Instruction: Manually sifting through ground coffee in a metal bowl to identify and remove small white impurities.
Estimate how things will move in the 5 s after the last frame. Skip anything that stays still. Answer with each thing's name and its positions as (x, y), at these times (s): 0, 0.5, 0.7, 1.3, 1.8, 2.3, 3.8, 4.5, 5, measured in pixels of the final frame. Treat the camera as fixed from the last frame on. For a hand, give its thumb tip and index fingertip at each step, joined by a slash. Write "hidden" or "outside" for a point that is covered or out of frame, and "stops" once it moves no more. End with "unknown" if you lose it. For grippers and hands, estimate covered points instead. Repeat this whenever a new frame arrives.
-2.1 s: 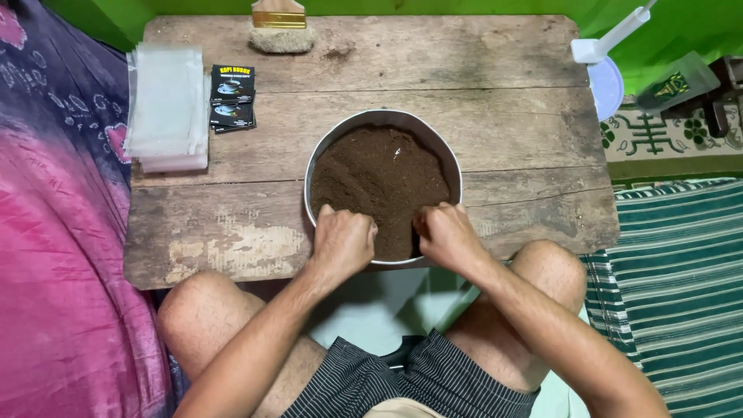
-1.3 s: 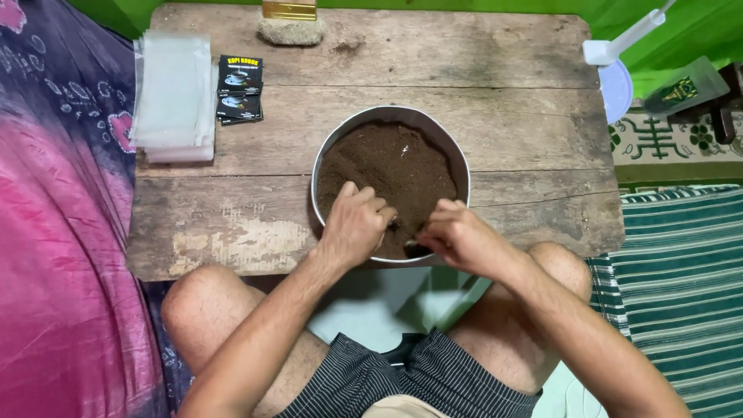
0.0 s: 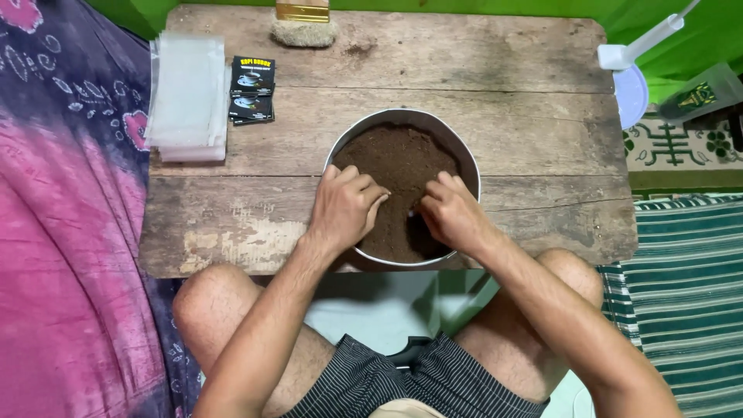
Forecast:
small metal spoon: (385, 195) (387, 209) (387, 215) (388, 236) (368, 216) (348, 198) (368, 232) (375, 231) (391, 235)
small metal spoon: (412, 212) (410, 225) (402, 189) (426, 188) (449, 174) (449, 190) hidden (418, 256) (417, 248)
left hand: (382, 196)/(380, 196) (372, 185)/(370, 185) (380, 209)/(378, 208) (385, 232)/(381, 231) (332, 193)/(329, 195) (336, 202)/(334, 203) (361, 228)/(356, 233) (369, 225)/(370, 224) (388, 235)/(385, 233)
right hand: (420, 210)/(429, 213) (425, 226)/(432, 227) (411, 186)/(419, 187) (434, 190)/(438, 190) (465, 179)/(461, 174) (462, 193)/(458, 189) (435, 232)/(438, 232) (432, 251)/(436, 258) (429, 246)/(431, 249)

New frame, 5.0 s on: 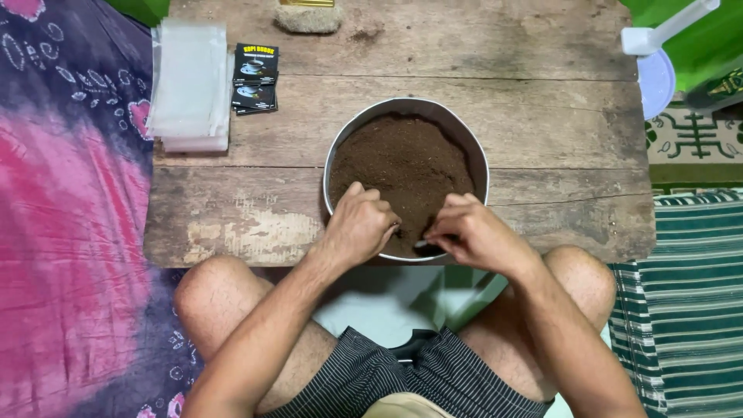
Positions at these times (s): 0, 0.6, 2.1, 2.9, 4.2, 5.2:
small metal spoon: (397, 229) (403, 210) (389, 201) (354, 186) (365, 179) (361, 177)
small metal spoon: (423, 243) (413, 245) (399, 235) (373, 240) hidden hidden
left hand: (394, 228)/(390, 226) (396, 213)/(393, 213) (382, 200)/(379, 202) (346, 184)/(348, 180) (588, 288)/(627, 282) (392, 168)/(392, 138)
right hand: (435, 241)/(437, 243) (418, 242)/(430, 247) (408, 232)/(415, 236) (380, 238)/(386, 241) (382, 138)/(382, 112) (428, 152)/(429, 122)

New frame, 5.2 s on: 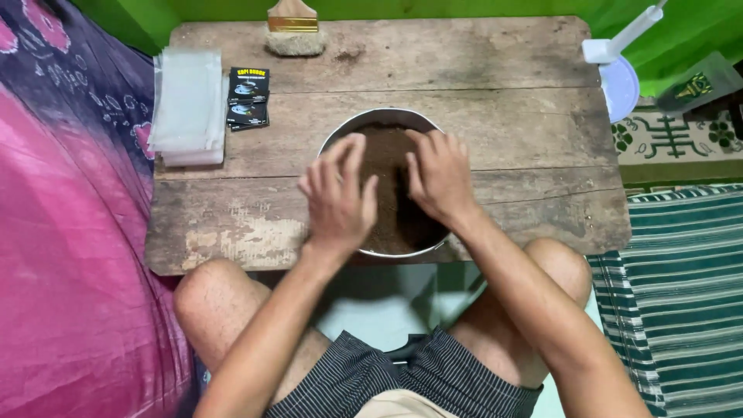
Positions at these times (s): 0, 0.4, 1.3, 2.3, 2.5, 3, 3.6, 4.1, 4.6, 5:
small metal spoon: (348, 186) (346, 185) (340, 180) (338, 183) (361, 189) (354, 186) (349, 198) (359, 198) (368, 198) (366, 193)
small metal spoon: hidden (408, 198) (426, 176) (438, 183) (419, 191) (426, 184) (434, 191) (419, 199) (408, 192) (410, 186)
left hand: (374, 174)/(371, 146) (349, 182)/(349, 174) (339, 182)/(336, 184) (336, 188)/(333, 189) (360, 196)/(359, 196) (347, 188)/(350, 186) (340, 197)/(343, 195) (355, 205)/(355, 205) (362, 198)/(364, 196) (359, 191)/(361, 189)
right hand: (409, 159)/(408, 132) (414, 204)/(412, 198) (432, 180)/(427, 177) (449, 187)/(445, 179) (424, 194)/(418, 187) (443, 185)/(438, 179) (448, 189)/(444, 183) (426, 203)/(421, 198) (418, 195)/(410, 186) (423, 187)/(416, 181)

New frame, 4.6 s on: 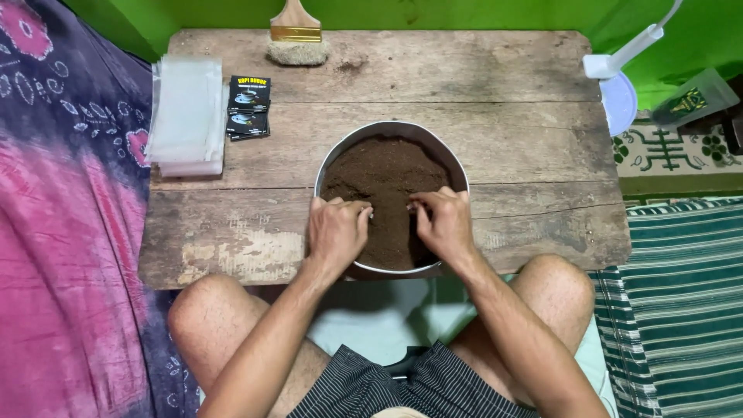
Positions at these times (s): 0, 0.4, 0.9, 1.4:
small metal spoon: (411, 207) (413, 200) (418, 178) (413, 152)
left hand: (364, 213)/(366, 211) (362, 206)/(363, 204) (358, 193)/(358, 192) (356, 188)/(356, 185)
right hand: (420, 209)/(413, 201) (426, 202)/(419, 195) (431, 183)/(423, 178) (420, 151)/(413, 149)

